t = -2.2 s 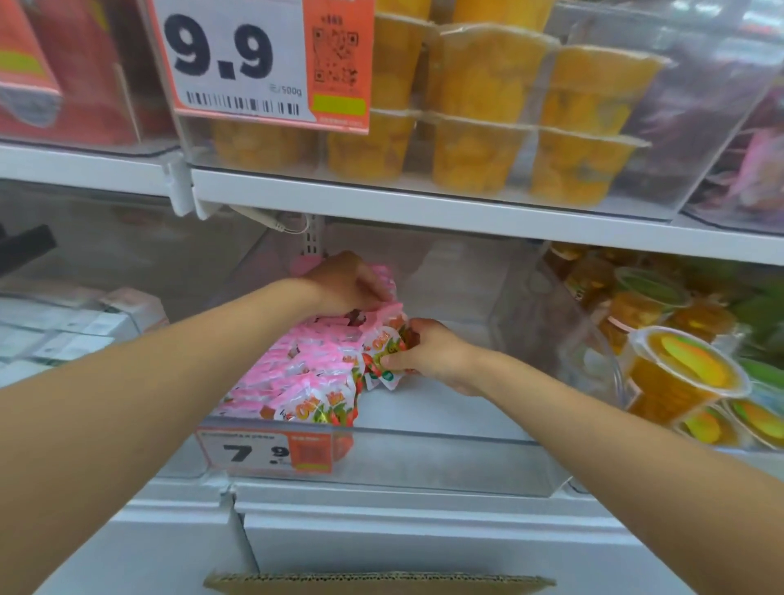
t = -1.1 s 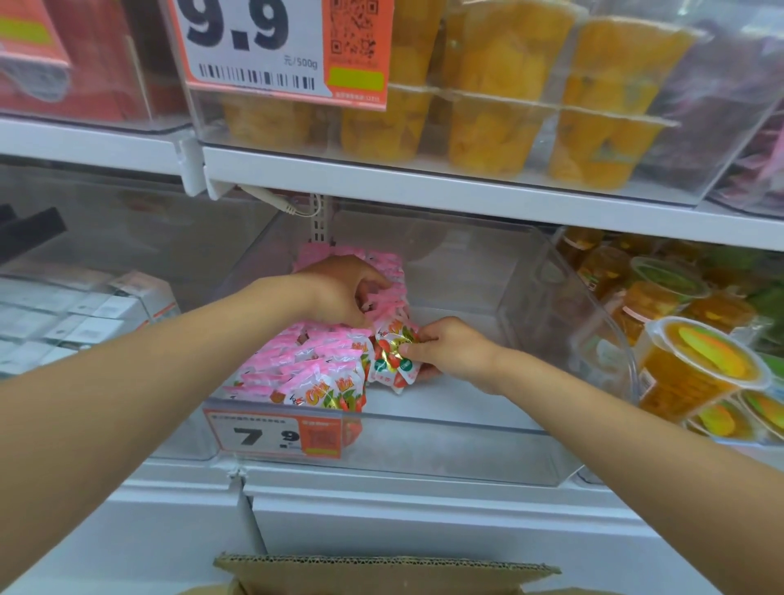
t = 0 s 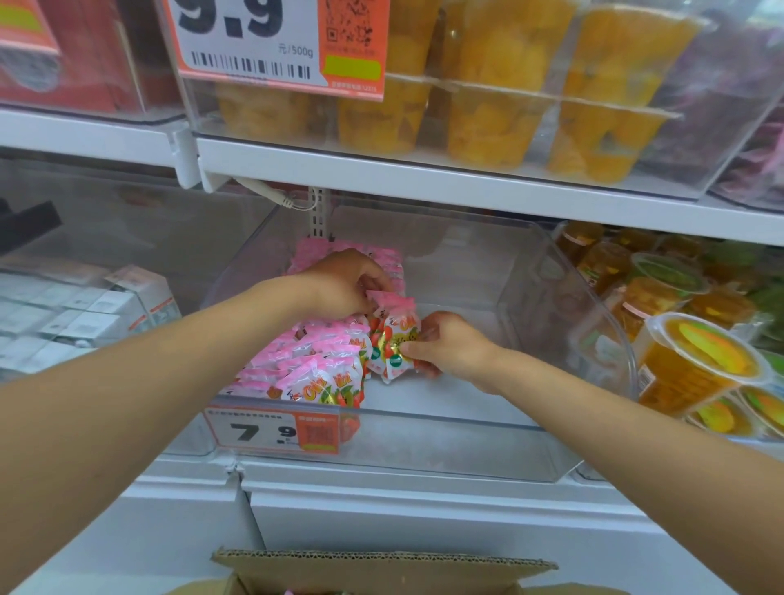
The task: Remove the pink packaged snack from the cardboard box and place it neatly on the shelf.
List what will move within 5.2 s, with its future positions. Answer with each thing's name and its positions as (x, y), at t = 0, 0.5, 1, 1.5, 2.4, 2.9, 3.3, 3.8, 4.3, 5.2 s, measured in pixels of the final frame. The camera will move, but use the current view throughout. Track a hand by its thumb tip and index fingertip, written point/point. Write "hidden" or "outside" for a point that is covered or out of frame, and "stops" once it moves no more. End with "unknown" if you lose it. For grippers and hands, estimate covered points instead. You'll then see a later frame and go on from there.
bunch of pink snack packets: (393, 336) (388, 334) (386, 339) (384, 348) (392, 377) stops
left hand: (370, 309)/(391, 290) (388, 321)/(397, 286) (383, 327)/(393, 285) (383, 321)/(384, 310) (351, 490)/(351, 501) outside outside outside outside outside
right hand: (400, 348)/(411, 346) (389, 357)/(402, 344) (384, 373)/(378, 331) (383, 378)/(391, 356) (410, 494)/(390, 489) outside outside outside outside outside

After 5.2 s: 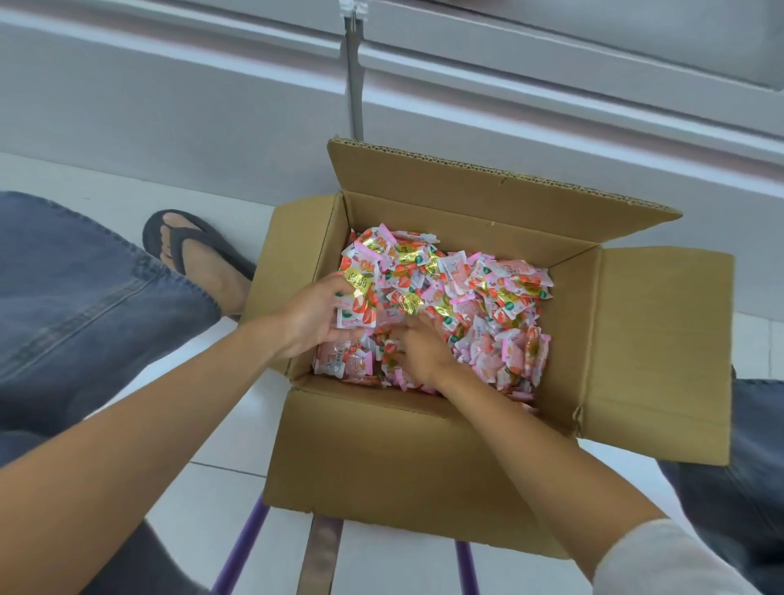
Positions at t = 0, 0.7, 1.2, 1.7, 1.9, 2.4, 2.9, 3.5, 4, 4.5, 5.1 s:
bunch of pink snack packets: (356, 292) (435, 207) outside outside outside outside outside outside outside outside outside
left hand: (356, 293)/(368, 290) (471, 193)/(454, 193) unknown
right hand: (395, 355)/(386, 331) (436, 233)/(448, 207) outside outside outside outside outside outside outside outside (507, 284)/(505, 257)

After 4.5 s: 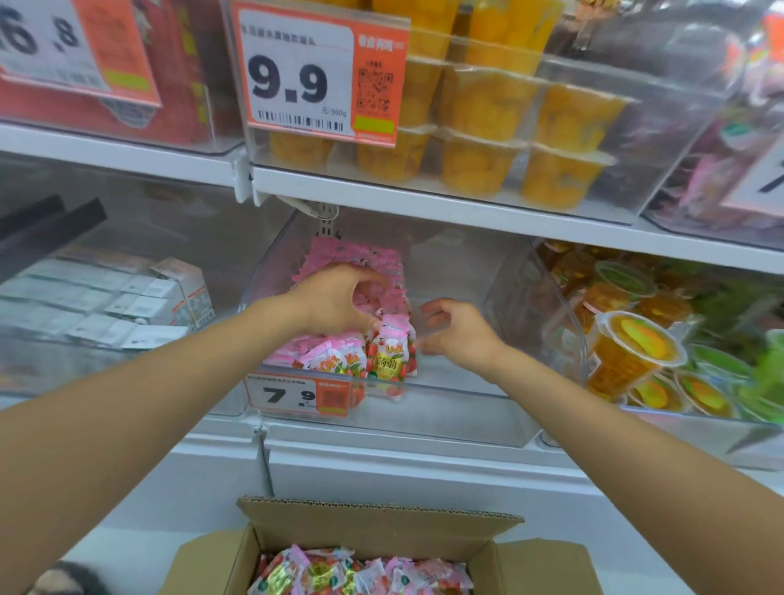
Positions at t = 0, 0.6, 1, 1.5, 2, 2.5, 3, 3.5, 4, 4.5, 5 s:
bunch of pink snack packets: hidden hidden hidden outside outside outside outside outside outside (334, 571) (397, 420)
left hand: (383, 330)/(386, 282) outside outside outside outside outside outside outside outside outside/(345, 545) (362, 375)/(391, 355)
right hand: (418, 348)/(420, 318) outside/(403, 588) outside/(442, 578) outside outside outside outside outside outside (370, 539)/(369, 522) (401, 392)/(369, 391)

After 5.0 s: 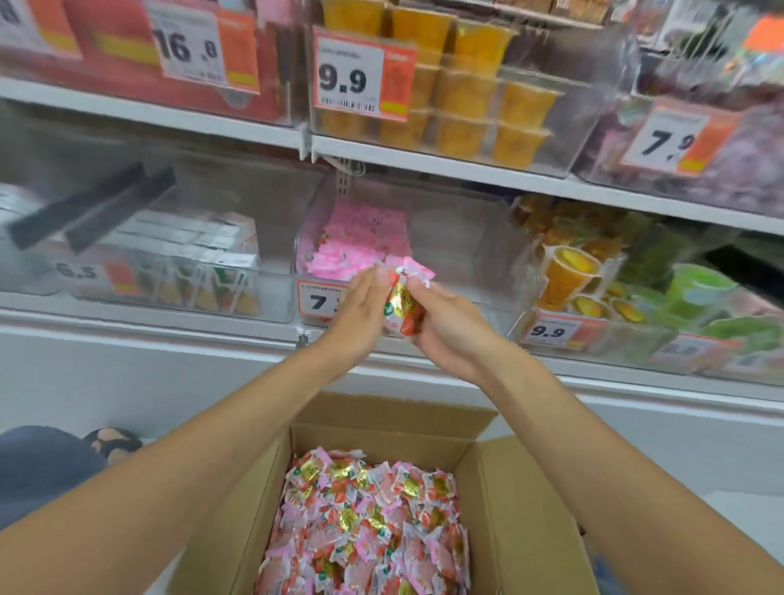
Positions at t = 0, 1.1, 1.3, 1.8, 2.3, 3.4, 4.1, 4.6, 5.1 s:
bunch of pink snack packets: hidden hidden hidden hidden hidden (317, 499) (309, 498) (305, 508) (310, 484)
left hand: (385, 265)/(401, 264) (386, 287)/(393, 268) (382, 292)/(388, 277) (398, 299)/(393, 296) (294, 507)/(297, 494) (317, 519)/(319, 496) (319, 524)/(319, 498) (316, 526)/(314, 505) (328, 494)/(309, 486)
right hand: (408, 284)/(387, 286) (397, 302)/(395, 295) (402, 305)/(390, 286) (406, 291)/(401, 280) (369, 512)/(381, 479) (383, 542)/(372, 501) (364, 529)/(368, 499) (371, 557)/(370, 511) (376, 479)/(376, 470)

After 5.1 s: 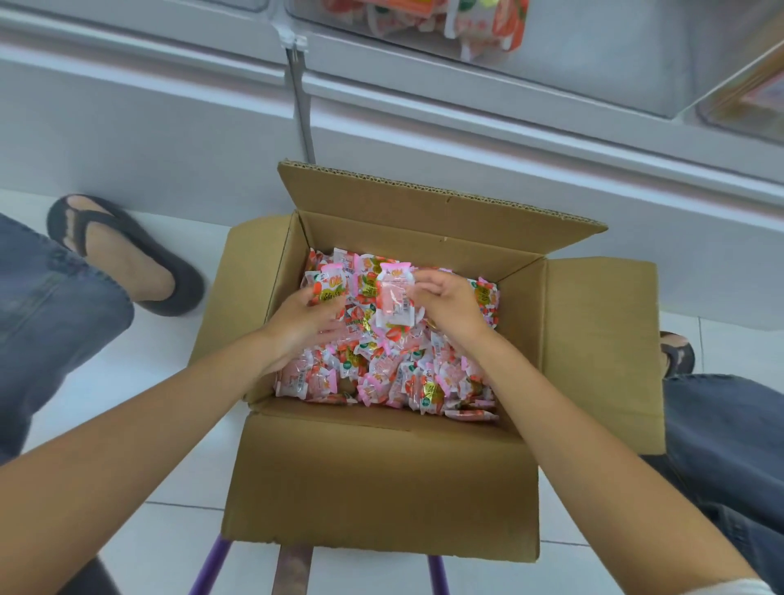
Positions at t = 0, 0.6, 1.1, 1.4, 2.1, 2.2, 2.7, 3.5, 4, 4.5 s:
bunch of pink snack packets: (328, 287) (343, 274) (338, 290) (323, 297) (394, 228) (419, 188) outside outside outside outside
left hand: (350, 303)/(328, 286) (343, 271)/(336, 262) (351, 307)/(335, 279) (331, 302)/(312, 283) (406, 269)/(409, 227) (427, 248)/(444, 180) outside outside outside outside
right hand: (411, 290)/(410, 278) (421, 245)/(416, 238) (398, 288)/(399, 276) (379, 328)/(401, 298) (391, 241)/(406, 205) (401, 201)/(403, 172) outside outside outside outside

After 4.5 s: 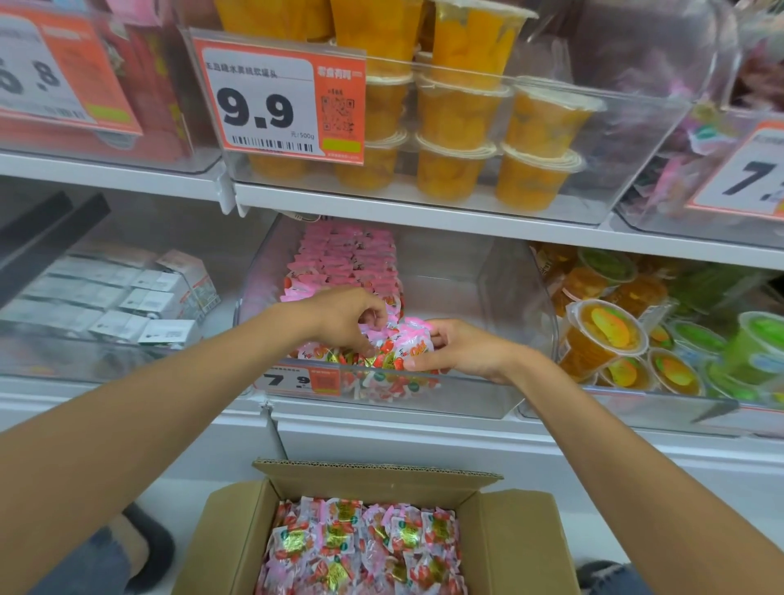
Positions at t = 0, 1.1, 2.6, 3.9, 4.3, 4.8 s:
bunch of pink snack packets: (397, 347) (377, 348) (374, 354) (372, 372) stops
pink snack packet: hidden hidden hidden (397, 303) (434, 260) (411, 254)
left hand: (372, 356)/(380, 334) (358, 354)/(377, 322) (362, 359)/(358, 350) (397, 289)/(398, 284) (376, 311)/(377, 272) (377, 310)/(378, 272)
right hand: (406, 367)/(397, 351) (396, 363)/(397, 337) (382, 346)/(393, 350) (401, 315)/(396, 304) (440, 272)/(437, 270) (412, 273)/(417, 268)

